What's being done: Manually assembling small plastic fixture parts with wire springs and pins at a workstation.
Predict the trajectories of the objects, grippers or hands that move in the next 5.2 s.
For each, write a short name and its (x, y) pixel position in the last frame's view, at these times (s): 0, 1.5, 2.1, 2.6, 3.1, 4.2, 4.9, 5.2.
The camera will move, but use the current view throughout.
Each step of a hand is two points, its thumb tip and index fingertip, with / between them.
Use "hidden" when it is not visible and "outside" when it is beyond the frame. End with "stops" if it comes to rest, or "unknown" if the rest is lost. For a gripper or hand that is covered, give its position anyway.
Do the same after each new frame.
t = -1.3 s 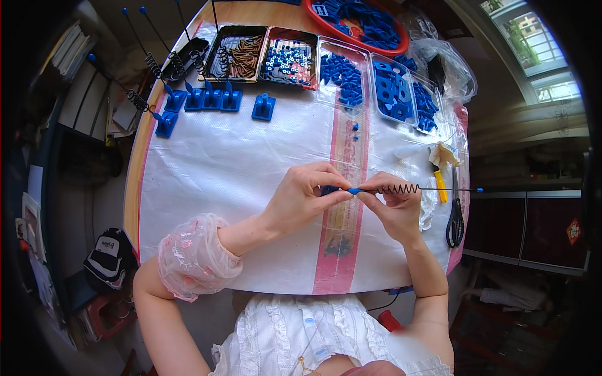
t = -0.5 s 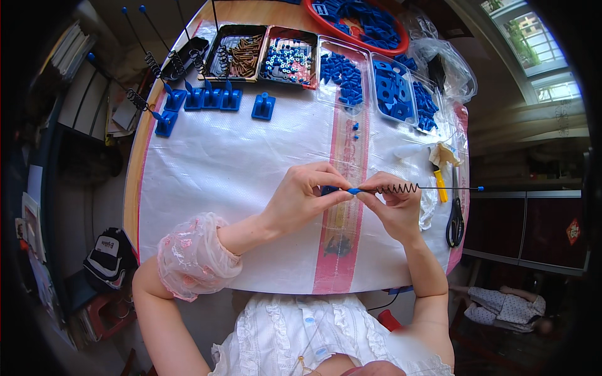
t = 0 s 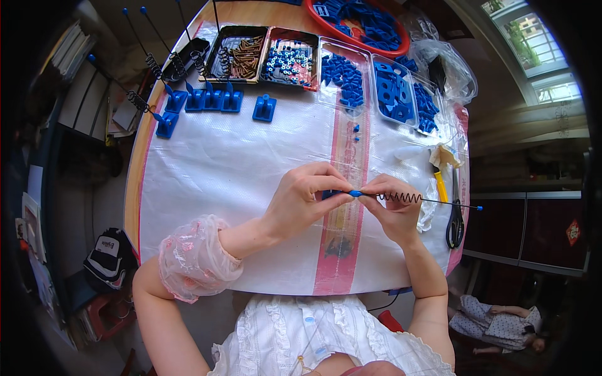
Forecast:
black coiled wire antenna with blue base and tip: (402, 197) (395, 187) (398, 204) (392, 206) (388, 206) (385, 197) stops
left hand: (345, 198)/(352, 189) (342, 199)/(344, 196) (343, 200)/(347, 193) (336, 202)/(345, 194) (335, 203)/(340, 194) (335, 204)/(340, 199) stops
right hand: (359, 199)/(361, 190) (356, 196)/(357, 190) (355, 203)/(359, 194) (350, 204)/(354, 196) (347, 204)/(351, 197) (347, 205)/(349, 197) stops

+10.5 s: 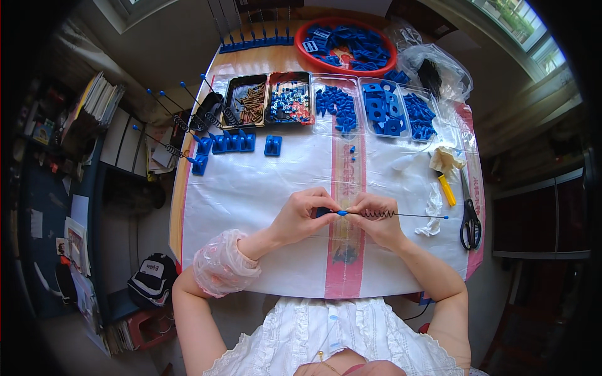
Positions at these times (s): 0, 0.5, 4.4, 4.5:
black coiled wire antenna with blue base and tip: (379, 213) (382, 207) (341, 194) (344, 194)
right hand: (348, 218)/(350, 214) (352, 213)/(354, 210) (339, 205)/(341, 204) (341, 205)/(342, 202)

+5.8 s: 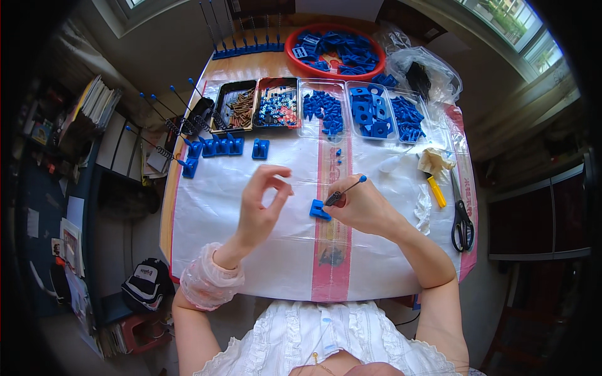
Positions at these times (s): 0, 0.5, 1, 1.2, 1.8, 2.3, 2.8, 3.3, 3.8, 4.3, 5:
black coiled wire antenna with blue base and tip: (335, 197) (339, 195) (345, 189) (346, 187) (345, 188) (346, 187) (348, 188) (348, 188) (345, 189) stops
left hand: (288, 189)/(287, 174) (125, 254)/(120, 253) (204, 274)/(191, 267) (209, 267)/(195, 256) (214, 263)/(194, 253) (209, 263)/(200, 255) (215, 296)/(212, 293) (210, 284)/(206, 279) (171, 260)/(160, 261) (108, 231)/(98, 233) (329, 216)/(329, 202)

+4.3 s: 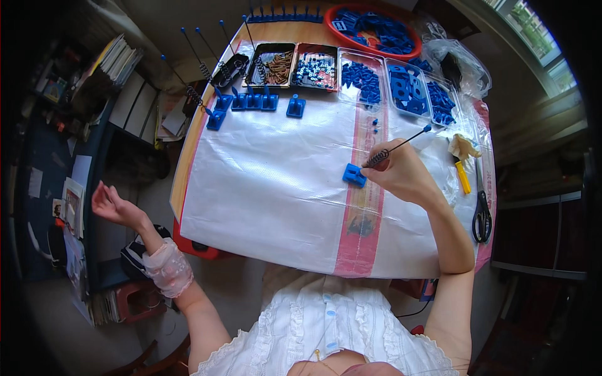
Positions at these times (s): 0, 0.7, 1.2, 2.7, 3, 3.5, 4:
black coiled wire antenna with blue base and tip: (379, 157) (374, 156) (378, 160) (408, 180) stops
left hand: (110, 187)/(99, 189) (358, 183)/(358, 169) (360, 177)/(364, 169) (363, 184)/(366, 180) (365, 185)/(365, 185) stops
right hand: (365, 171)/(369, 170) (365, 172)/(367, 170) (366, 172)/(368, 169) (376, 185)/(377, 180) (374, 187)/(376, 184) stops

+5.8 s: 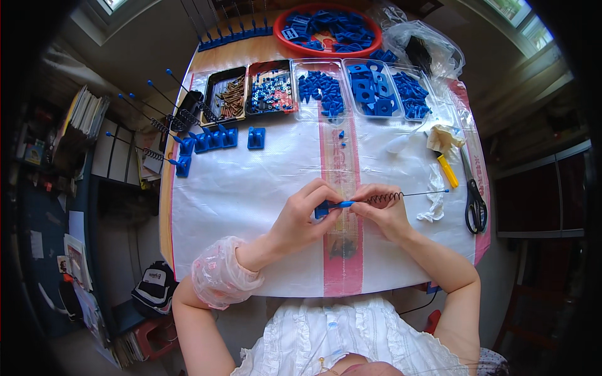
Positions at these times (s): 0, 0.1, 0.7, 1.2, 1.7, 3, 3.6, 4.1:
black coiled wire antenna with blue base and tip: (384, 197) (384, 198) (384, 197) (383, 199) (385, 198) (392, 191) (385, 207) (382, 216)
left hand: (338, 212)/(338, 203) (338, 211)/(338, 202) (338, 213)/(344, 202) (338, 210)/(343, 200) (336, 210)/(336, 203) (332, 192)/(335, 185) (342, 215)/(340, 207) (333, 200)/(336, 196)
right hand: (353, 207)/(352, 200) (352, 208)/(351, 201) (352, 209)/(350, 201) (352, 208)/(350, 200) (353, 206)/(353, 202) (360, 197)/(361, 194) (352, 215)/(351, 208) (351, 221)/(350, 214)

